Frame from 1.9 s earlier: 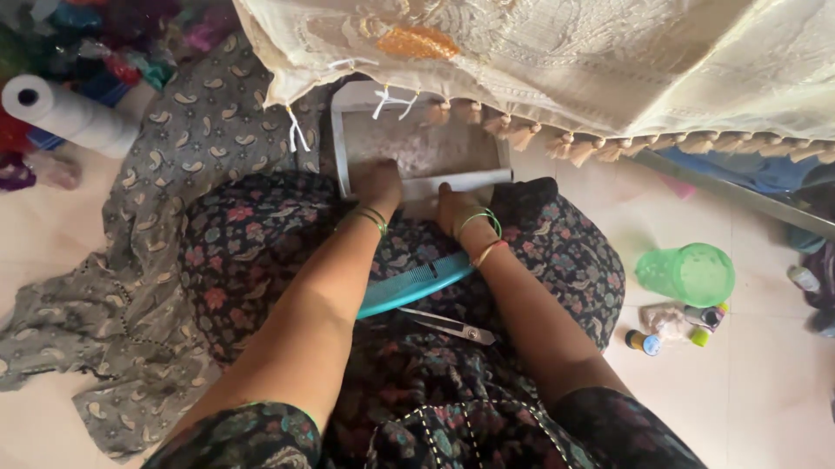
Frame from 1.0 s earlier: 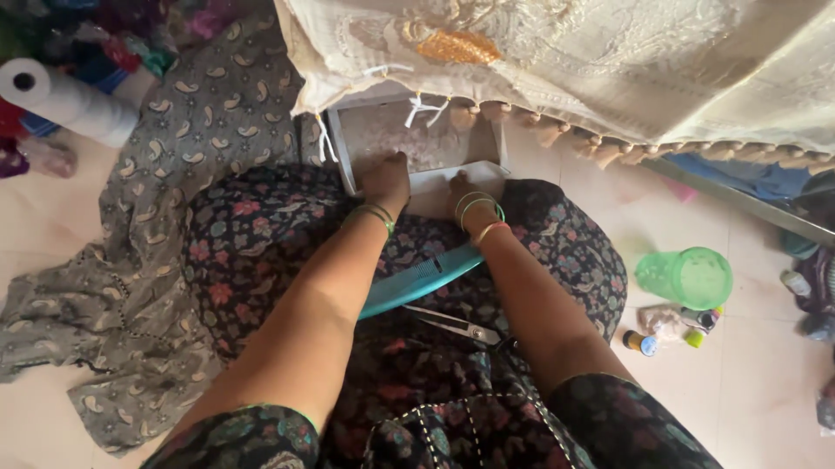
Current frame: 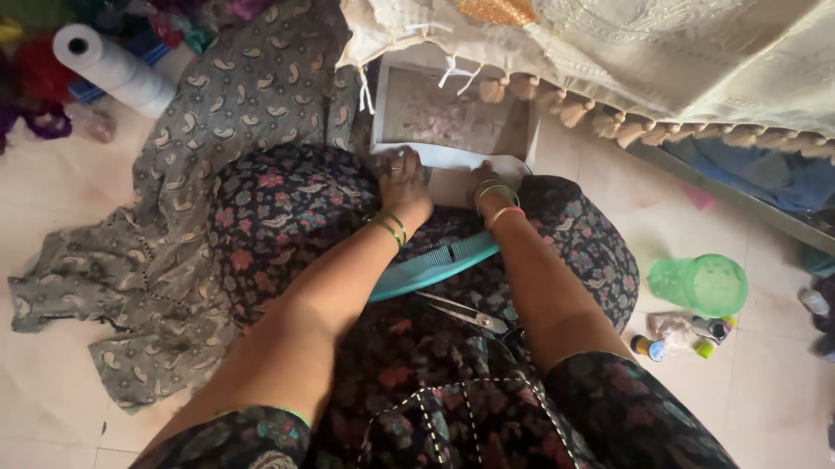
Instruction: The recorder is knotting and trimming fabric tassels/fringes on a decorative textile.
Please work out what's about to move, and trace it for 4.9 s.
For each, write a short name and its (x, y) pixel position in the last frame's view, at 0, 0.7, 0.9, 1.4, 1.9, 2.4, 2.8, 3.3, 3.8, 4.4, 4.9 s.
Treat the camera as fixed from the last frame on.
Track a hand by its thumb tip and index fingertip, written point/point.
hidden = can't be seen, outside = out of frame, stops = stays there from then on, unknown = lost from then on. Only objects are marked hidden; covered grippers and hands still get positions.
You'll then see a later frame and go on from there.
shallow white cardboard box: (454, 122) (475, 136) (477, 133) (462, 149) (491, 135) (508, 146) (502, 133) (488, 157) (513, 150) (506, 157) (521, 286)
left hand: (422, 187)/(413, 151) (428, 197)/(425, 146) (418, 169)/(421, 147) (404, 167)/(407, 166) (413, 148)/(412, 143) (465, 129)/(465, 107) (459, 136)/(439, 135) (449, 154)/(441, 139) (437, 155)/(439, 140) (415, 151)/(414, 114) (433, 177)/(427, 169)
right hand: (476, 190)/(480, 179) (483, 194)/(485, 184) (482, 177)/(487, 164) (507, 145)/(510, 146) (486, 156)/(493, 155) (476, 171)/(477, 164) (488, 159)/(499, 155) (509, 149)/(523, 132) (507, 159)/(519, 142) (512, 164)/(518, 157) (503, 188)/(508, 184)

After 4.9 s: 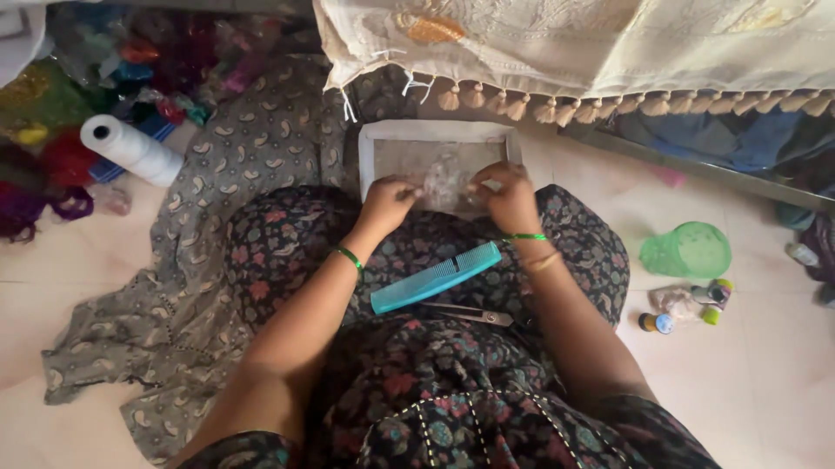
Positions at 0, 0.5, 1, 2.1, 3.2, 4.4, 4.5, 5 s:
beige tassel thread bundle: (478, 190) (484, 202) (522, 188) (476, 144) stops
cream embroidered textile: (581, 47) (581, 47) (581, 47) (603, 32) (599, 36) stops
left hand: (416, 192)/(411, 187) (483, 198)/(490, 197) (430, 117)/(421, 73) (457, 157)/(455, 152) (460, 161)/(462, 160) stops
right hand: (476, 189)/(479, 184) (506, 152)/(509, 149) (527, 159)/(532, 153) (490, 151)/(484, 140) (499, 147)/(487, 137) stops

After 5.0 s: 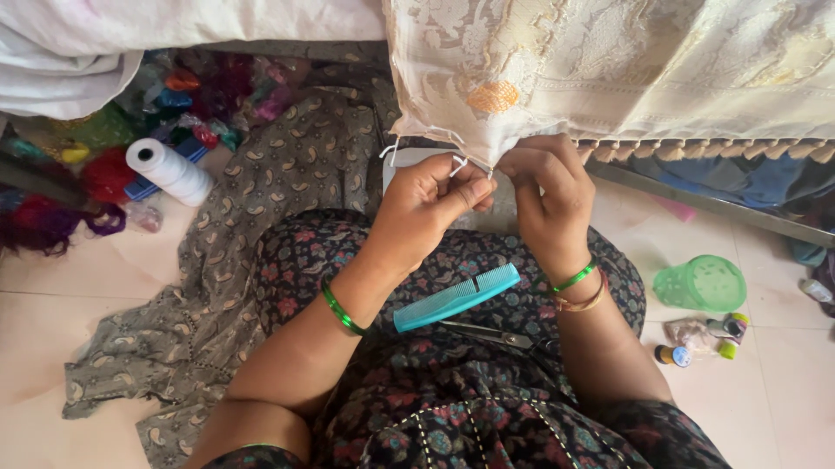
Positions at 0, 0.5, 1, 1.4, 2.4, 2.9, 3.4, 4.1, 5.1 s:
beige tassel thread bundle: (497, 172) (495, 173) (493, 173) (494, 172) (481, 179) (501, 166) (516, 167) (521, 154) (530, 157)
cream embroidered textile: (611, 72) (609, 70) (608, 71) (607, 72) (633, 62) (670, 46) (675, 52) (677, 52) (650, 65)
left hand: (485, 187)/(488, 185) (483, 187)/(484, 189) (482, 187)/(483, 189) (482, 187)/(484, 187) (484, 190)/(484, 185) (481, 160)/(480, 173) (499, 177)/(517, 172) (505, 159)/(518, 170) (506, 169)/(514, 196)
right hand: (515, 171)/(507, 162) (509, 171)/(510, 159) (515, 170)/(505, 158) (516, 170)/(505, 158) (500, 188)/(496, 175) (517, 178)/(522, 172) (537, 168)/(542, 155) (545, 151)/(555, 147) (594, 124)/(611, 122)

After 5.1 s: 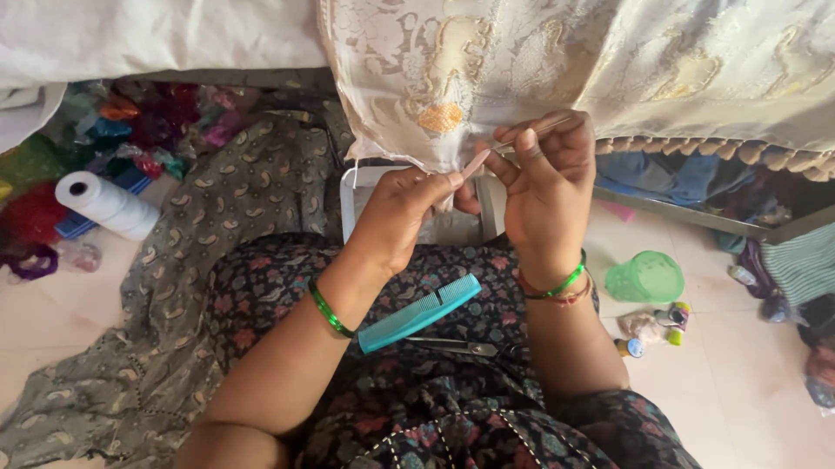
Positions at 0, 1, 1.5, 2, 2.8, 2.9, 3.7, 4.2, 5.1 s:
turquoise comb: (419, 314) (419, 314) (419, 314) (419, 314) (419, 314) (403, 308) (485, 183) (506, 176) (412, 319)
beige tassel thread bundle: (475, 164) (426, 186) (426, 170) (425, 167) (429, 170) (428, 158) (424, 157) (426, 163) (433, 166)
cream embroidered textile: (574, 76) (554, 69) (589, 53) (595, 49) (547, 80) (550, 76) (569, 45) (628, 52) (604, 56)
left hand: (453, 177)/(463, 202) (427, 181)/(442, 187) (419, 184)/(426, 177) (425, 169)/(436, 170) (428, 150)/(443, 159) (425, 145)/(438, 161) (425, 143)/(434, 149) (429, 149)/(432, 156) (429, 187)/(440, 185)
right hand: (528, 131)/(543, 128) (402, 278)/(423, 242) (429, 167)/(417, 175) (433, 174)/(423, 158) (445, 207)/(424, 219) (419, 293)/(409, 280) (492, 180)/(461, 168) (511, 178)/(485, 165) (438, 163)/(419, 167)

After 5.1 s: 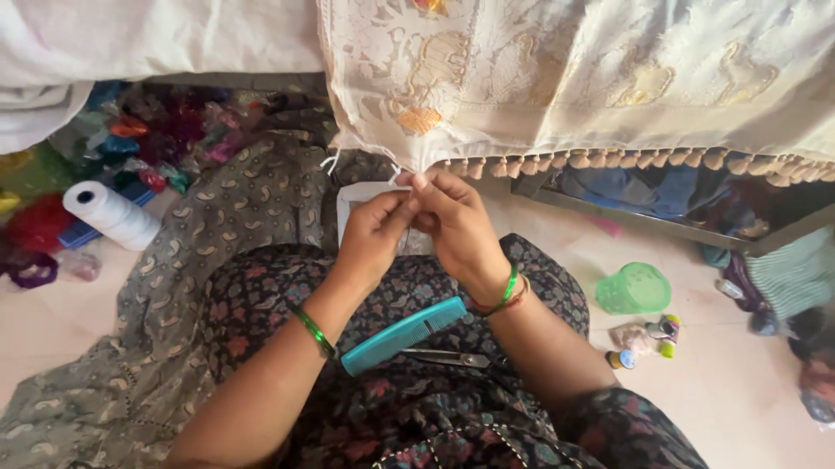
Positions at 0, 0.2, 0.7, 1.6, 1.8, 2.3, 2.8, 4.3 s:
beige tassel thread bundle: (419, 184) (429, 182) (425, 186) (416, 188) (417, 187) (421, 189) (398, 174) (409, 180)
cream embroidered textile: (574, 81) (573, 70) (563, 73) (561, 67) (558, 68) (582, 61) (592, 65) (495, 99)
left hand: (415, 203)/(426, 202) (408, 194)/(401, 177) (418, 188)/(431, 193) (414, 190)/(420, 190) (416, 190)/(421, 190) (415, 185)/(424, 188) (386, 162)/(399, 161) (405, 171)/(417, 174)
right hand: (423, 181)/(405, 184) (436, 180)/(419, 186) (425, 204)/(414, 209) (459, 44)/(409, 66) (419, 45)/(399, 57) (433, 211)/(430, 213) (695, 177)/(675, 182) (422, 226)/(420, 215)

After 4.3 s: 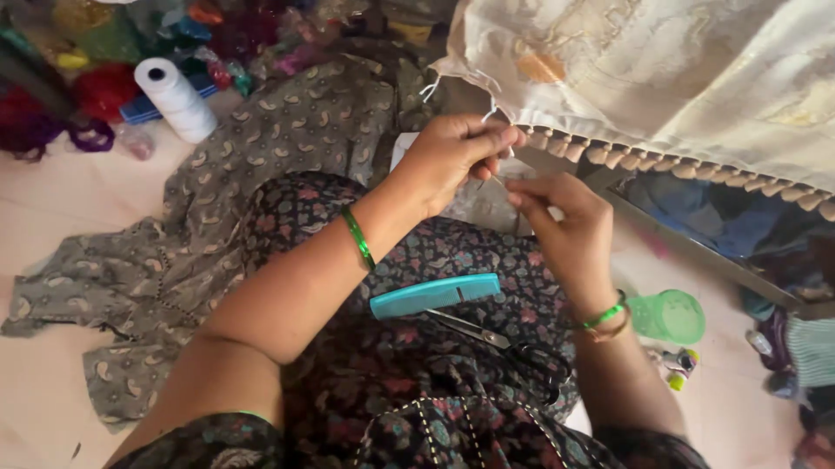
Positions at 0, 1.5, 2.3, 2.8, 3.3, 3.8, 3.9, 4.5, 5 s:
beige tassel thread bundle: (510, 146) (508, 128) (494, 128) (492, 140) (483, 133) (512, 147) (515, 150) (512, 155) (507, 159)
cream embroidered textile: (639, 81) (672, 63) (760, 71) (728, 72) (732, 71) (744, 80) (746, 84) (712, 90) (704, 81)
left hand: (510, 135)/(519, 142) (495, 133)/(503, 125) (487, 139)/(490, 130) (482, 144)/(486, 135) (486, 140)/(480, 133) (505, 151)/(507, 143) (507, 154)/(509, 144) (491, 118)/(482, 116) (501, 167)/(494, 159)
right hand: (514, 196)/(516, 184) (539, 143)/(534, 128) (502, 102)/(501, 82) (528, 165)/(520, 149) (491, 104)/(489, 95) (527, 140)/(532, 136) (529, 145)/(533, 144) (522, 151)/(517, 152) (519, 156)/(514, 156)

